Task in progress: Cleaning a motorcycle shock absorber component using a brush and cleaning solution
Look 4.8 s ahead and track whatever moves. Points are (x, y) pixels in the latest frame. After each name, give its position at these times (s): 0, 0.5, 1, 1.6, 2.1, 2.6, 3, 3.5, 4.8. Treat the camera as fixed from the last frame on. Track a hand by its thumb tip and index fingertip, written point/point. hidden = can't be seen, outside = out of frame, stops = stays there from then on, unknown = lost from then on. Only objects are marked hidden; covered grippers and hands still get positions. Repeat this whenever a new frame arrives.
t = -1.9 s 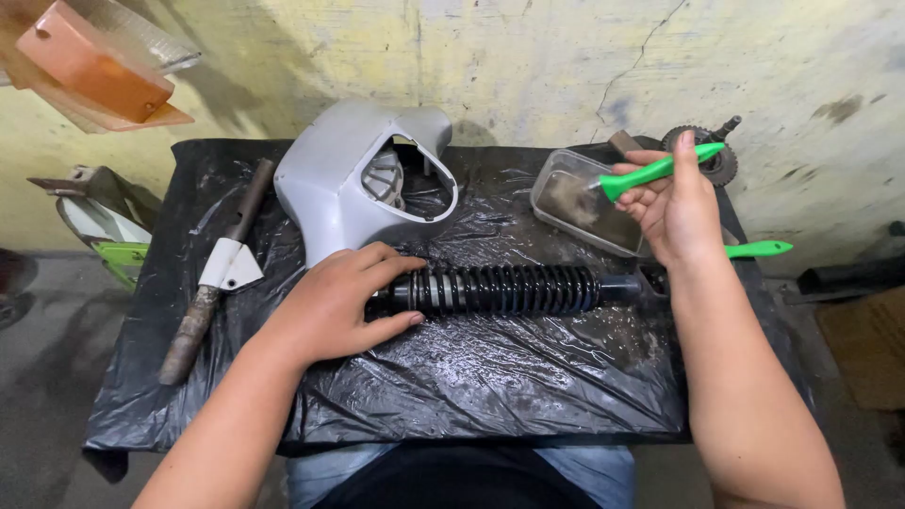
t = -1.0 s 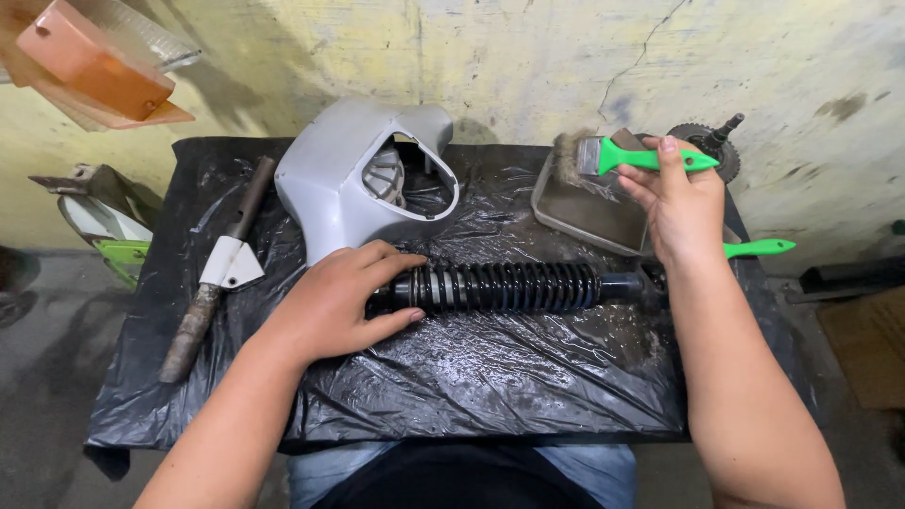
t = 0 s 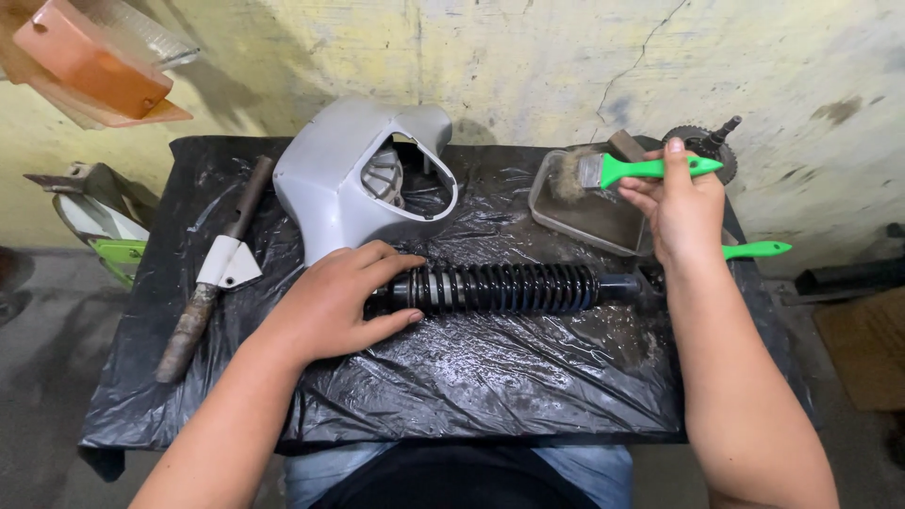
green-handled paintbrush: (633, 170) (636, 159) (668, 149) (642, 168) (628, 172) (649, 157) (661, 172) stops
right hand: (680, 143)/(649, 154) (688, 137)/(653, 147) (752, 133)/(698, 149) (678, 139)/(662, 155) (656, 145)/(642, 159) (724, 132)/(679, 158) (762, 134)/(702, 173) (722, 133)/(683, 161) (729, 130)/(689, 165)

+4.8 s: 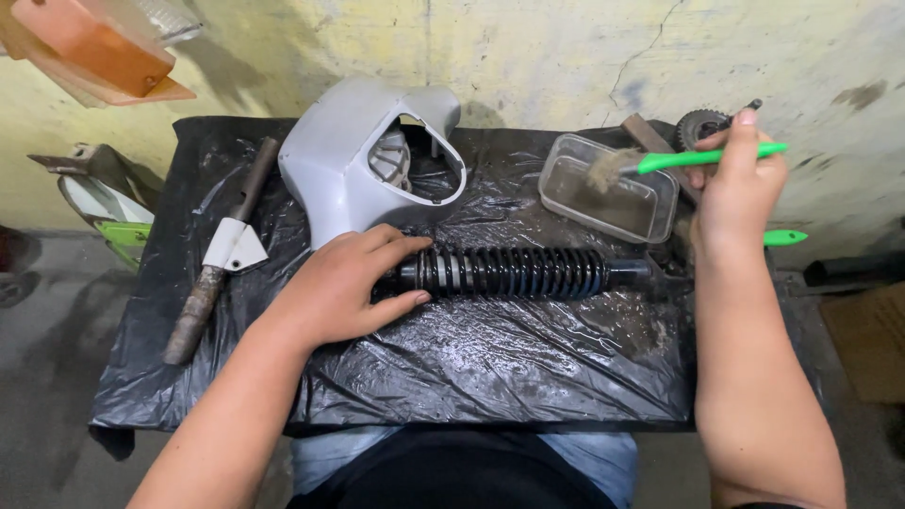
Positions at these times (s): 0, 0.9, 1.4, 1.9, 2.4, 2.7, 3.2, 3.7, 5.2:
green-handled paintbrush: (679, 160) (672, 162) (672, 161) (669, 161) (674, 162) (673, 160) (564, 224) (616, 223) (553, 231)
right hand: (750, 115)/(706, 151) (734, 115)/(697, 155) (728, 116)/(696, 151) (715, 120)/(691, 156) (743, 115)/(710, 153) (725, 115)/(704, 153) (618, 195)/(599, 205) (676, 161)/(643, 203) (594, 222)/(573, 212)

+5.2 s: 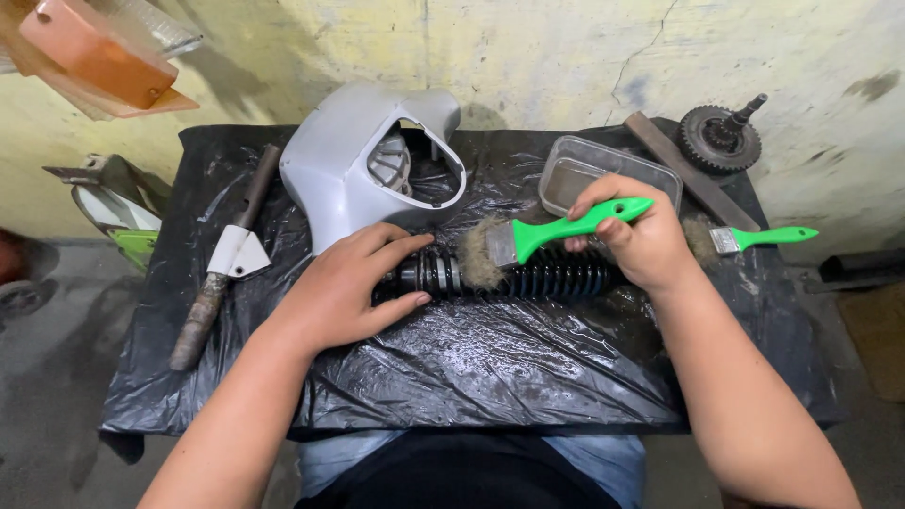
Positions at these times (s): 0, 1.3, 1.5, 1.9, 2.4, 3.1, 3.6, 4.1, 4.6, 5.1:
green-handled paintbrush: (552, 232) (495, 279) (517, 247) (505, 266) (504, 244) (650, 208) (681, 218) (672, 207) (669, 210) (654, 212)
left hand: (425, 299)/(430, 242) (413, 313)/(422, 241) (414, 312)/(418, 244) (408, 311)/(410, 254) (407, 312)/(410, 258) (407, 310)/(409, 257) (416, 304)/(409, 258) (416, 305)/(409, 257) (420, 308)/(409, 257) (408, 273)/(399, 260)
right hand: (592, 222)/(572, 213) (505, 287)/(488, 277) (529, 245)/(513, 239) (520, 258)/(499, 258) (520, 248)/(501, 240) (655, 174)/(638, 204) (687, 174)/(676, 209) (681, 163)/(666, 201) (672, 170)/(670, 206) (635, 186)/(625, 165)

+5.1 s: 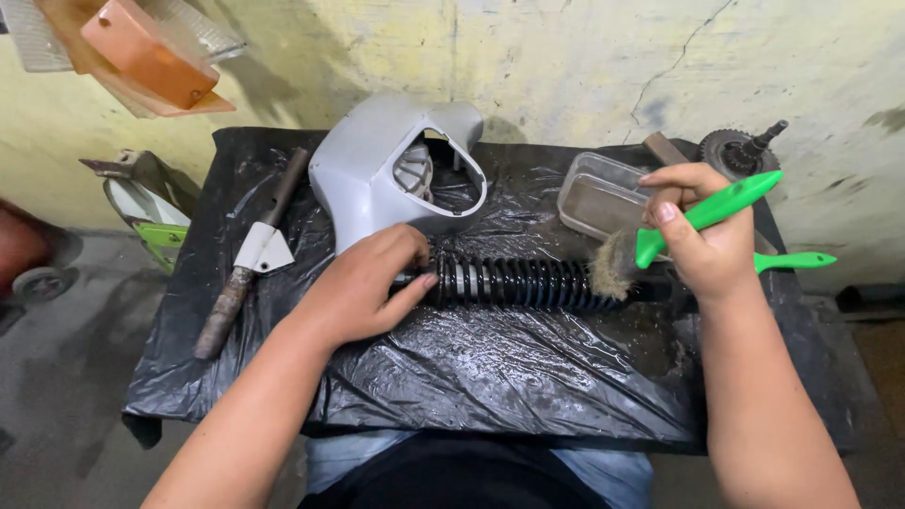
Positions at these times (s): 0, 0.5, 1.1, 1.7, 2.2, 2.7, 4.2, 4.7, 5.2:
green-handled paintbrush: (676, 230) (663, 231) (689, 231) (689, 198) (681, 208) (678, 202) (724, 255) (564, 267) (587, 236)
left hand: (432, 277)/(424, 264) (424, 267)/(381, 297) (423, 265)/(429, 251) (434, 201)/(458, 148) (482, 250)/(502, 195) (491, 268)/(519, 216) (460, 223)/(491, 214) (423, 199)/(488, 203) (415, 200)/(487, 215)
right hand: (659, 204)/(648, 184) (618, 225)/(605, 226) (673, 191)/(649, 184) (730, 172)/(681, 160) (713, 174)/(681, 165) (724, 182)/(699, 164) (858, 228)/(768, 236) (652, 215)/(587, 278) (654, 160)/(602, 215)

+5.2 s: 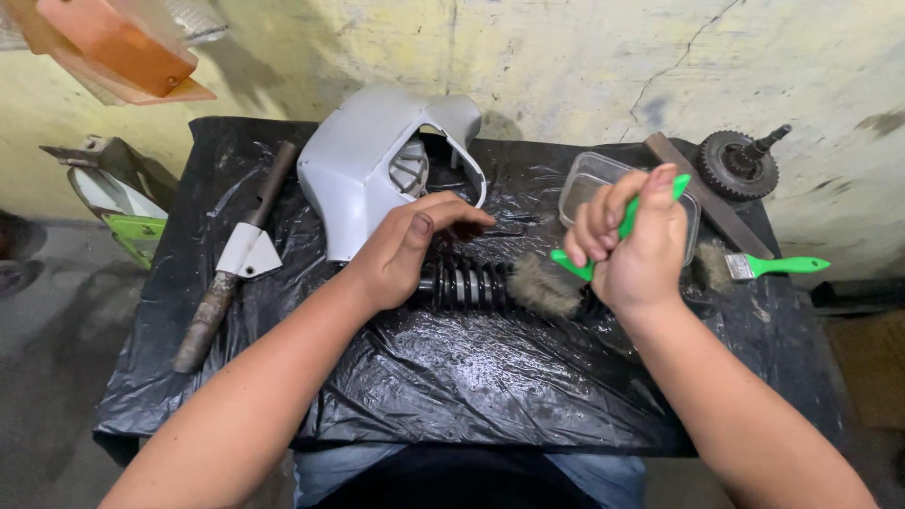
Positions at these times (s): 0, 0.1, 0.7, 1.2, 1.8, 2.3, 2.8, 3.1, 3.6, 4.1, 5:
green-handled paintbrush: (597, 246) (633, 243) (676, 247) (517, 256) (726, 246) (589, 263) (519, 242) (656, 233) (616, 264) (521, 267) (576, 251)
left hand: (418, 209)/(491, 221) (420, 210)/(493, 220) (431, 220)/(493, 223) (378, 186)/(465, 199) (446, 204)/(482, 211) (455, 214)/(499, 185) (386, 184)/(465, 169) (392, 182)/(468, 181) (402, 176)/(475, 187) (385, 171)/(467, 182) (387, 173)/(464, 184)
right hand: (671, 168)/(612, 224) (716, 167)/(653, 219) (733, 196)/(676, 232) (539, 178)/(511, 239) (775, 161)/(744, 207) (668, 198)/(595, 235) (572, 171)/(537, 211) (739, 160)/(685, 199) (636, 200)/(610, 237) (544, 237)/(532, 275) (537, 232)/(557, 276)

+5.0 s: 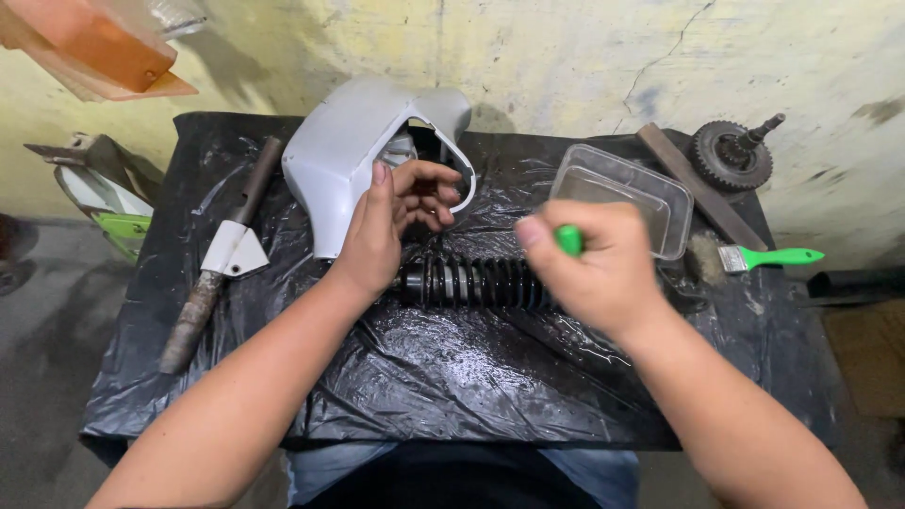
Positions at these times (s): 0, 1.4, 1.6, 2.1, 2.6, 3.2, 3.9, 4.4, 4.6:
green-handled paintbrush: (566, 243) (592, 269) (502, 273) (651, 255) (757, 268) (476, 283) (738, 238) (672, 232) (679, 244)
left hand: (373, 166)/(454, 177) (382, 164)/(460, 179) (374, 158)/(458, 176) (366, 152)/(455, 172) (417, 167)/(475, 178) (404, 162)/(466, 160) (421, 167)/(479, 178) (421, 171)/(478, 186) (423, 174)/(479, 189)
right hand: (526, 225)/(548, 269) (623, 223)/(597, 269) (517, 232)/(504, 285) (712, 209)/(688, 254) (895, 236)/(799, 266) (577, 241)/(469, 287) (852, 195)/(764, 202) (764, 164)/(696, 210) (756, 138)/(710, 207)

